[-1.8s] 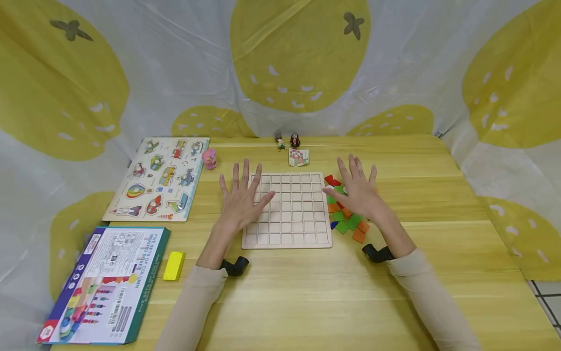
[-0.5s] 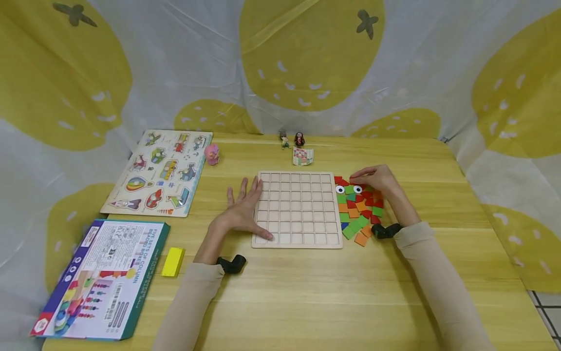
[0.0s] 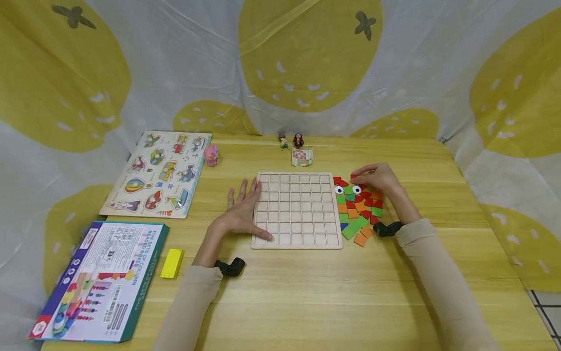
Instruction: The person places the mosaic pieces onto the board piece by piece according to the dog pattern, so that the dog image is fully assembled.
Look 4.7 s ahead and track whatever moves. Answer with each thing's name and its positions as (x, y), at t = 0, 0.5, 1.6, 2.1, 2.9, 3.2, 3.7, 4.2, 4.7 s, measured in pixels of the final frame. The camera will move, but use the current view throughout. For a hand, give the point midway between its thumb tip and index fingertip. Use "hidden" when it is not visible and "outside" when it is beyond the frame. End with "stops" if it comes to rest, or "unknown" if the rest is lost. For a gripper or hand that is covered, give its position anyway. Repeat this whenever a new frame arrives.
red quarter-circle tile: (354, 176) (356, 178) (347, 173) (297, 176) stops
orange square tile: hidden hidden hidden (377, 195) (377, 195) (375, 194) (372, 191) (378, 189) (341, 178)
right hand: (348, 177) (349, 177) (338, 174) (289, 178) (302, 172) (344, 179) (369, 188) (374, 188) (337, 180)

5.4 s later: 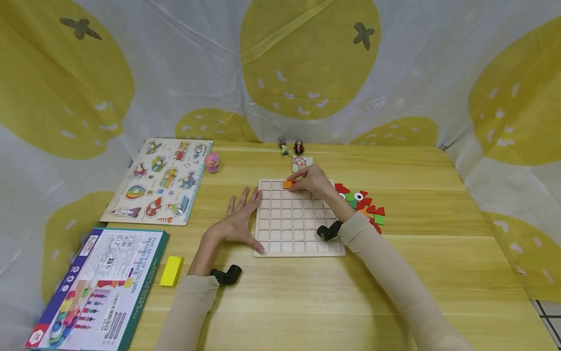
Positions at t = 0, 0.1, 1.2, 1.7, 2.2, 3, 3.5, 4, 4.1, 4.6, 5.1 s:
red quarter-circle tile: (345, 190) (345, 190) (347, 188) (349, 187) (353, 183) (355, 186) (357, 184) (299, 182) (287, 184) (278, 185) (279, 185)
right hand: (283, 185) (282, 185) (342, 186) (344, 185) (353, 184) (350, 186) (354, 185) (295, 183) (284, 183) (273, 184) (285, 180)

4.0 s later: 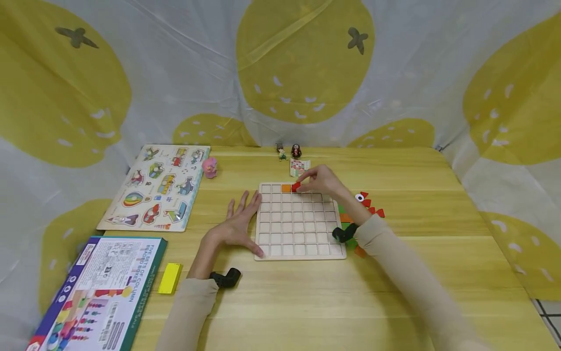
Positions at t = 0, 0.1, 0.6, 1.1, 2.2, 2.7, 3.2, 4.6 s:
red quarter-circle tile: (296, 185) (285, 187) (276, 188) stops
white eye tile: (341, 199) (341, 199) (341, 199) hidden (344, 196) (293, 195) (277, 197) (276, 197)
right hand: (292, 186) (282, 187) (271, 188) (283, 183) (337, 198) (287, 196) (270, 197) (333, 189)

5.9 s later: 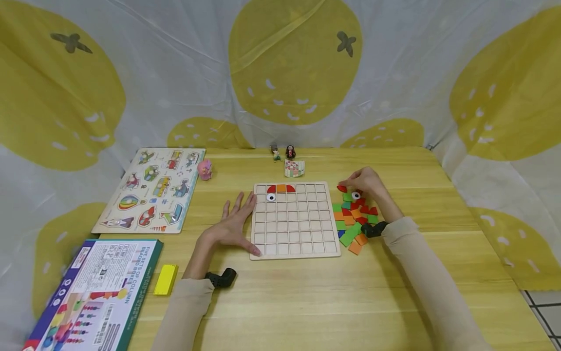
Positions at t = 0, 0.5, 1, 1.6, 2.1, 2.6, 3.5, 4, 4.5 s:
red quarter-circle tile: (342, 188) (340, 188) (337, 188) (278, 196) (263, 197) stops
green square tile: (347, 197) (347, 197) (347, 197) (347, 197) (347, 197) (347, 197) (346, 196) (346, 193) (332, 189)
right hand: (339, 185) (338, 186) (334, 189) (275, 197) (258, 198) (257, 198) (337, 190) (343, 193) (328, 192)

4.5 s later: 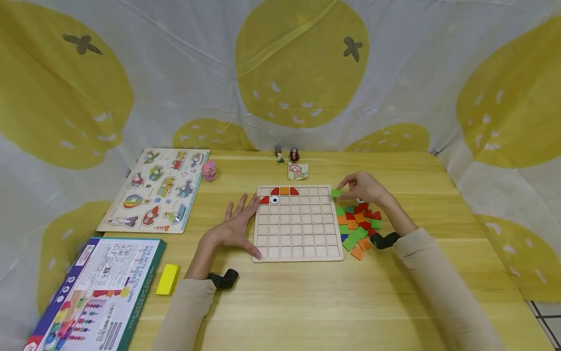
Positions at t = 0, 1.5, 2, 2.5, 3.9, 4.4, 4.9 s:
green square tile: (336, 193) (267, 207) stops
red quarter-circle tile: hidden hidden (366, 203) (374, 201) (306, 207) (268, 215) (266, 215)
right hand: (332, 196) (326, 195) (362, 204) (371, 203) (300, 207) (261, 217) (259, 217)

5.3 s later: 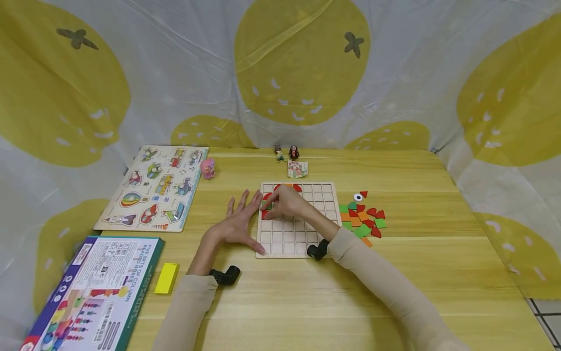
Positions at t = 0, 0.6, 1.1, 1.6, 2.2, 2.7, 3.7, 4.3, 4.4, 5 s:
red quarter-circle tile: (360, 208) (360, 208) (360, 207) (365, 204) (369, 205) (366, 204) (331, 200) (280, 204) stops
right hand: (257, 216) (323, 190) (359, 207) (364, 204) (372, 206) (363, 206) (327, 201) (275, 206) stops

